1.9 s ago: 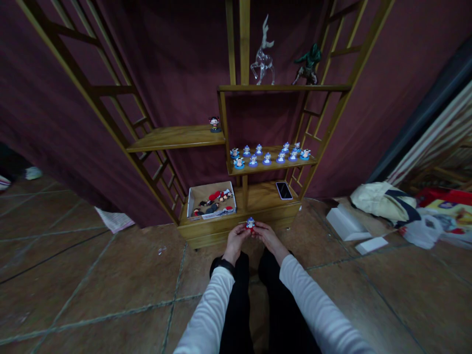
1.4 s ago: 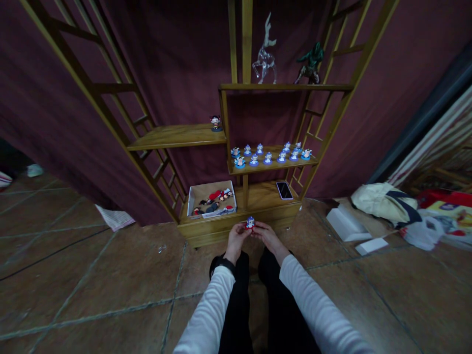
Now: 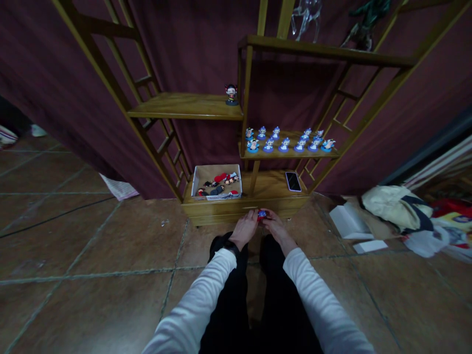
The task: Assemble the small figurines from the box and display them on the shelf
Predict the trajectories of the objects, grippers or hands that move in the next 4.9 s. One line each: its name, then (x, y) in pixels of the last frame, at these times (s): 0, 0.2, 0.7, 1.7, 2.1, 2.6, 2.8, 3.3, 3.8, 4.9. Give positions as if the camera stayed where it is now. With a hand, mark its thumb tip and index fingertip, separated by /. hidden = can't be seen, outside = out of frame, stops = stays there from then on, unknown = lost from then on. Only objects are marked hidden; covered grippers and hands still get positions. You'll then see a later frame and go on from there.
right hand: (262, 222)/(262, 211) (263, 219)/(263, 210) (263, 215)/(260, 208) (261, 214)/(258, 208) (261, 217)/(259, 209) (261, 220)/(259, 209) (260, 221)/(258, 210) (261, 222)/(257, 211) (260, 219)/(259, 209) (263, 211)/(260, 207)

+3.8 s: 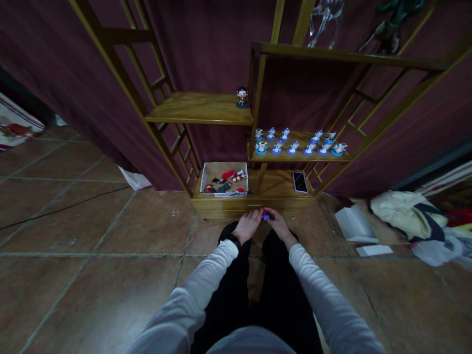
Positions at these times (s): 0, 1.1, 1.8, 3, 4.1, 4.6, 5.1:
left hand: (257, 221)/(264, 211) (263, 213)/(262, 209) (264, 214)/(261, 208) (265, 216)/(263, 208) (264, 218)/(263, 207) (261, 216)/(264, 207) (259, 215)/(263, 206)

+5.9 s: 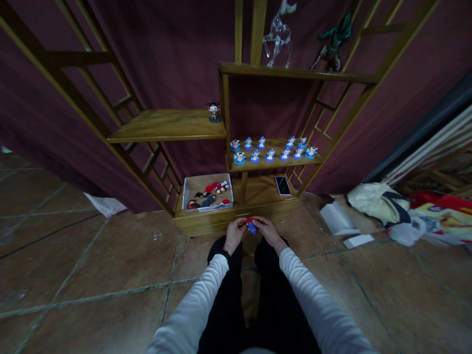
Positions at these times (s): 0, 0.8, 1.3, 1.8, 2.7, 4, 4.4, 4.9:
small purple and white figurine with red base: (251, 225) (248, 219) stops

